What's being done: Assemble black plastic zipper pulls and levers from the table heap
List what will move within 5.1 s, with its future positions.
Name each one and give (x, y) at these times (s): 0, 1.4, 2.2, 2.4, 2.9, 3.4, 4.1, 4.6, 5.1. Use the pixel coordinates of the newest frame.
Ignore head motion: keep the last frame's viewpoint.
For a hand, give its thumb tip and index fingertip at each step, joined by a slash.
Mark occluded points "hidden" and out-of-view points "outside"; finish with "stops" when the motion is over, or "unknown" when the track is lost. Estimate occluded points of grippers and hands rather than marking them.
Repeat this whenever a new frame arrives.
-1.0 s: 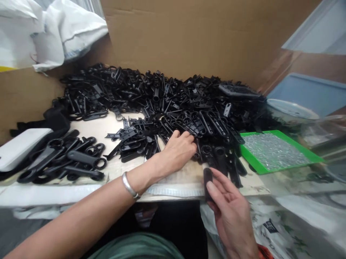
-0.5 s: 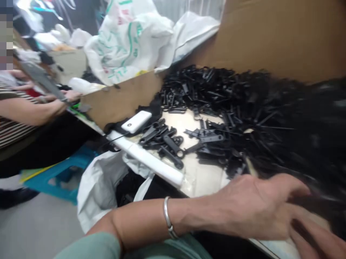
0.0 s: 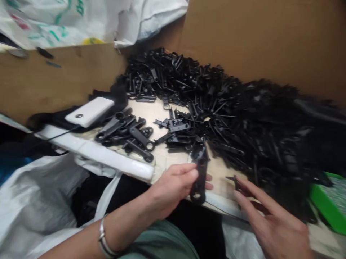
black plastic ring-ended lever: (200, 176) (208, 180) (141, 130) hidden hidden hidden hidden hidden hidden
black plastic cover insert: (236, 184) (212, 177) (140, 129) hidden hidden hidden hidden hidden hidden
black plastic ring-ended lever: hidden hidden hidden hidden hidden (228, 126) (213, 148) (221, 158) (214, 147)
black plastic cover insert: hidden (200, 151) (200, 151) (200, 151) (214, 156) (230, 162) (222, 141) (233, 154) (224, 143)
left hand: (206, 170)/(212, 174) (212, 190)/(226, 191) (136, 154)/(151, 133) (128, 131)/(133, 122) (231, 141)/(227, 147) (221, 131)/(224, 135) (217, 151)/(216, 139) (221, 162)/(227, 150) (221, 151)/(221, 143)
right hand: (238, 190)/(240, 178) (212, 171)/(207, 159) (212, 162)/(208, 160) (199, 166)/(199, 159) (196, 165)/(202, 162) (227, 170)/(223, 171) (215, 152)/(211, 166) (238, 149)/(229, 138) (222, 154)/(225, 142)

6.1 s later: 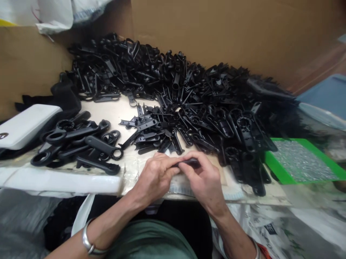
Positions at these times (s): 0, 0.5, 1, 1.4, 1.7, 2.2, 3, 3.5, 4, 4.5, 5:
black plastic ring-ended lever: (185, 164) (87, 127) hidden hidden hidden hidden hidden hidden hidden hidden hidden
black plastic cover insert: (187, 163) (87, 124) hidden hidden hidden hidden hidden hidden hidden hidden hidden
black plastic ring-ended lever: hidden hidden (185, 139) (186, 171) (172, 182) (154, 168) (165, 162) (165, 162) (162, 156) (163, 172) (89, 136)
black plastic cover insert: hidden hidden hidden hidden (168, 151) (166, 152) (162, 154) (159, 161) (158, 151) (160, 171) (83, 134)
left hand: (181, 167)/(191, 159) (80, 134)/(85, 123) (141, 135)/(143, 127) (185, 156)/(180, 146) (174, 177)/(179, 178) (151, 169)/(162, 157) (162, 162)/(168, 145) (165, 171)/(172, 150) (165, 159)/(168, 143) (162, 174)/(166, 169) (80, 139)/(82, 129)
right hand: (183, 162)/(183, 159) (195, 153)/(192, 151) (198, 146)/(194, 139) (199, 172)/(194, 170) (188, 152)/(182, 155) (174, 149)/(167, 149) (162, 156)/(168, 150) (162, 157)/(162, 141) (163, 159)/(167, 142) (178, 173)/(168, 170) (187, 144)/(190, 141)

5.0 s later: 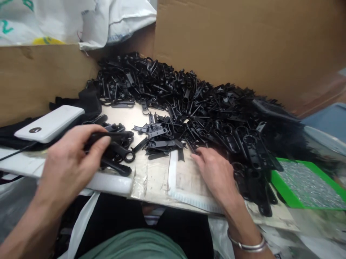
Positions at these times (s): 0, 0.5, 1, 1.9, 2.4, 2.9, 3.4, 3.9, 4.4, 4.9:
black plastic ring-ended lever: (111, 137) (113, 132) (115, 129) stops
black plastic ring-ended lever: hidden (191, 160) (154, 184) (174, 183) (178, 180) (178, 176) (176, 170) (177, 166) (178, 173) (185, 176)
black plastic cover insert: hidden hidden hidden (177, 188) (181, 177) (180, 173) (177, 169) (178, 164) (179, 172) (186, 175)
left hand: (106, 139)/(107, 130) (143, 145)/(146, 129) (158, 169)/(168, 180) (181, 176)/(191, 173) (188, 185)/(192, 173) (177, 180)/(187, 165) (179, 176)/(186, 163) (180, 172)/(188, 160) (182, 178)/(188, 162) (189, 183)/(193, 180)
right hand: (194, 154)/(196, 151) (198, 166)/(196, 168) (169, 146)/(169, 142) (186, 173)/(182, 166) (187, 167)/(184, 161) (179, 170)/(176, 163) (178, 167)/(175, 160) (178, 163)/(175, 156) (182, 168)/(178, 162) (189, 173)/(187, 170)

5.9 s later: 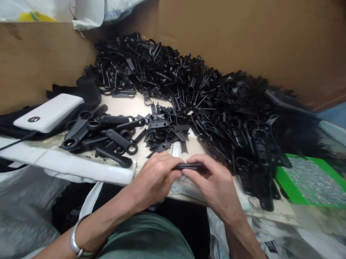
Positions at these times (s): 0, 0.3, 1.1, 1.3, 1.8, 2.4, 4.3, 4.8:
black plastic ring-ended lever: (188, 167) (184, 165) (192, 174) (192, 172) (190, 163) (194, 163) hidden hidden
black plastic cover insert: (188, 165) (184, 164) (192, 172) (192, 171) (190, 162) (194, 162) hidden hidden
black plastic cover insert: hidden hidden hidden hidden hidden hidden (200, 149) (215, 179)
left hand: (180, 171)/(188, 168) (175, 168)/(181, 173) (198, 181)/(196, 192) (197, 181)/(197, 193) (190, 173)/(200, 171) (185, 174)/(197, 165) (189, 127)/(202, 118) (289, 154)/(275, 158)
right hand: (184, 169)/(186, 164) (181, 166)/(183, 165) (201, 157)/(194, 168) (207, 158)/(194, 168) (185, 166)/(188, 155) (186, 166)/(190, 159) (210, 157)/(203, 150) (220, 190)/(219, 175)

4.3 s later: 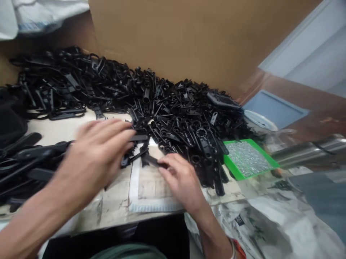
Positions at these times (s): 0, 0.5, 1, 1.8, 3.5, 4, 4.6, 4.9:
black plastic ring-ended lever: hidden (215, 123) (130, 180) (119, 199) (136, 180) (131, 181) (133, 168) (129, 160)
black plastic cover insert: (154, 161) (174, 187) (161, 189) (127, 195) (143, 177) (138, 177) (143, 169) (136, 162)
left hand: (128, 147)/(139, 135) (218, 149)/(214, 152) (146, 167)/(149, 171) (137, 177)/(140, 193) (139, 188)/(148, 182) (141, 184)/(152, 182) (135, 171)/(129, 150) (140, 169)/(142, 161)
right hand: (163, 167)/(156, 162) (181, 195)/(175, 182) unknown

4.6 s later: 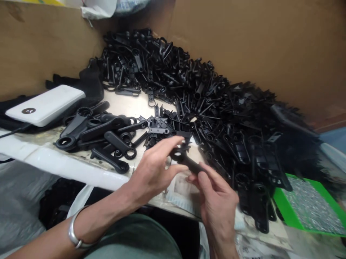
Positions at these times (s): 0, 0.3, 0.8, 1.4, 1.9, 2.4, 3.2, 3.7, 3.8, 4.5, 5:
black plastic ring-ended lever: (189, 163) (190, 154) (199, 172) (184, 170) (100, 115) (100, 118) stops
black plastic cover insert: (192, 165) (188, 157) (197, 171) (182, 170) hidden hidden hidden hidden hidden hidden hidden
black plastic cover insert: hidden hidden hidden hidden (180, 150) (225, 184) (254, 203) (233, 197) (219, 186) (210, 161) (207, 161)
left hand: (187, 166)/(184, 142) (196, 167)/(197, 159) (190, 181)/(206, 180) (175, 179)/(188, 173) (100, 119)/(105, 109) (150, 161)/(158, 159) (226, 165)/(223, 170) (218, 159)/(215, 164) (213, 161)/(213, 166) (215, 171)/(222, 160) (207, 167)/(216, 158)
right hand: (199, 171)/(200, 163) (187, 170)/(182, 165) (187, 175)/(189, 161) (182, 176)/(183, 163) (185, 154)/(179, 151) (226, 187)/(223, 182) (258, 209)/(255, 200) (236, 200)/(238, 189) (221, 188)/(226, 178) (212, 165)/(211, 162) (212, 163)/(214, 155)

